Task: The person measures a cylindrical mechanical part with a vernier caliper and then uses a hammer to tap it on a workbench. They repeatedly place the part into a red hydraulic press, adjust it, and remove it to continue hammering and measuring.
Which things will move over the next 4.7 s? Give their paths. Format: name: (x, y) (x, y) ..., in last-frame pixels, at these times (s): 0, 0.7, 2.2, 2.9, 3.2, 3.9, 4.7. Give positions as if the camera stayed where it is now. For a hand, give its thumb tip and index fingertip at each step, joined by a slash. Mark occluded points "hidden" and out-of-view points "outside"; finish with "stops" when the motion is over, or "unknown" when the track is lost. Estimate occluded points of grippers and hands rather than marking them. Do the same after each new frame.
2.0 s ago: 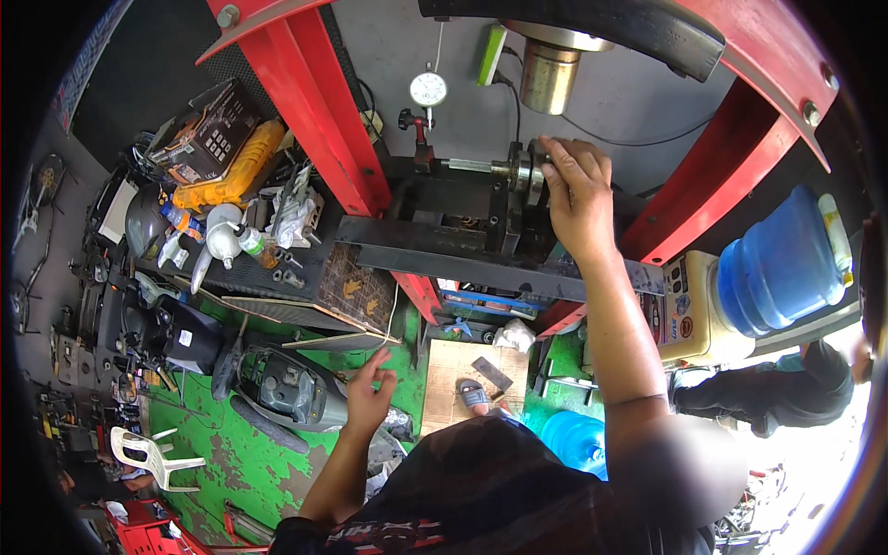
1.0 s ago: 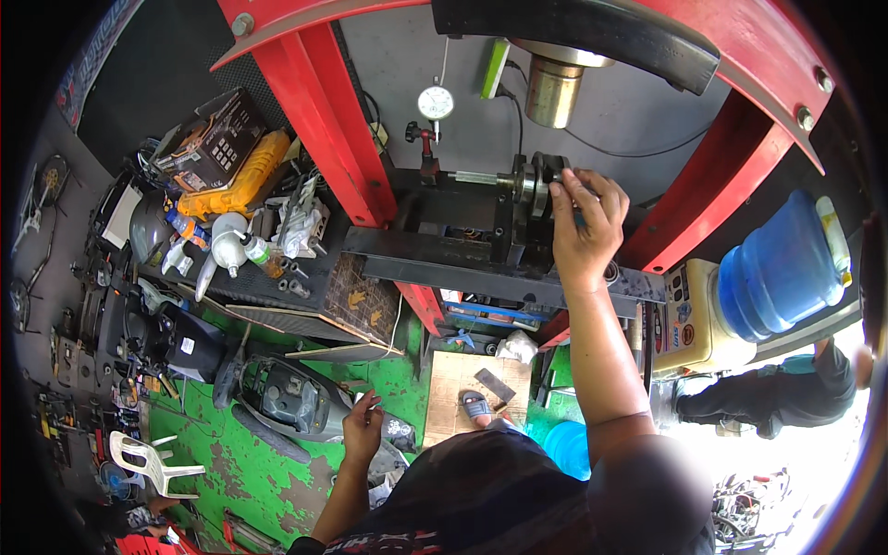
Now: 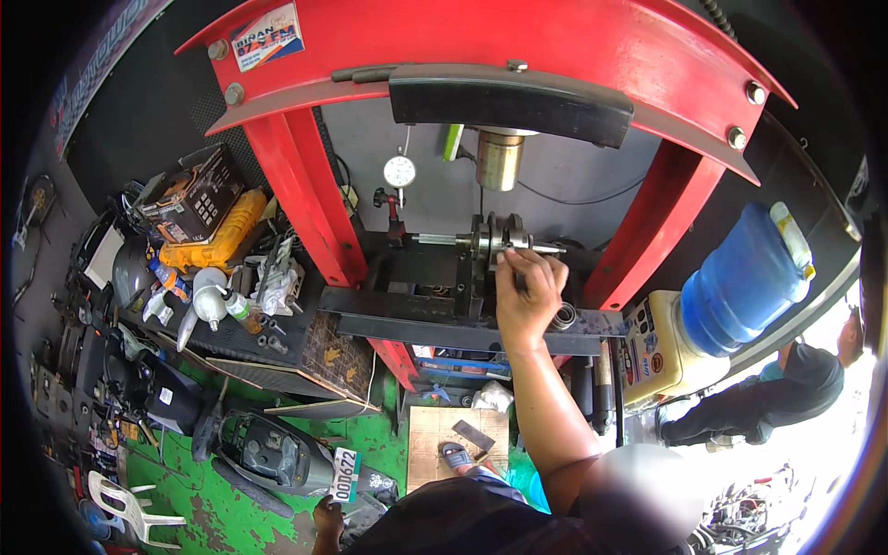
left hand: (336, 505)/(332, 496) (338, 502)/(333, 491) (341, 504)/(338, 497) (349, 509)/(343, 500) (346, 523)/(340, 515) (357, 496)/(351, 488) (421, 250)/(412, 246)
right hand: (503, 262)/(509, 256) (499, 269)/(506, 265) (498, 264)/(507, 268) (512, 244)/(522, 249) (516, 240)/(528, 248) (520, 232)/(534, 226) (514, 235)/(517, 223)

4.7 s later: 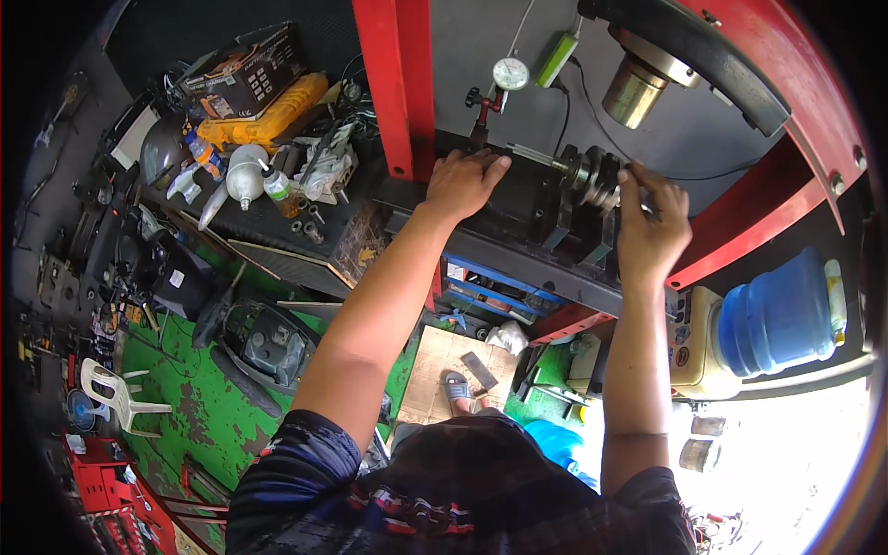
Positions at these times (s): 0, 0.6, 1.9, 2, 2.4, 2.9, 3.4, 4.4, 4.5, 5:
right hand: (626, 178)/(633, 167) (611, 197)/(618, 189) (613, 205)/(625, 194) (613, 200)/(624, 188) (622, 201)/(631, 189) (624, 199)/(633, 186) (618, 196)/(626, 186) (624, 188)/(632, 177) (616, 189)/(622, 179) (628, 189)/(638, 179)

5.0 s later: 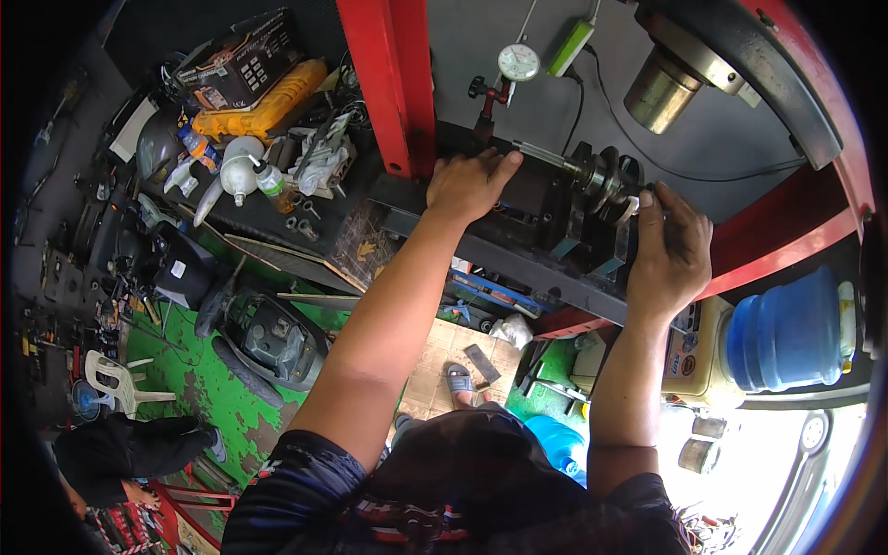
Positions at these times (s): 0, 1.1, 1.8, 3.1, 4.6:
right hand: (644, 198)/(655, 188) (628, 193)/(635, 184) (647, 198)/(655, 187) (629, 192)/(636, 180) (632, 191)/(639, 178)

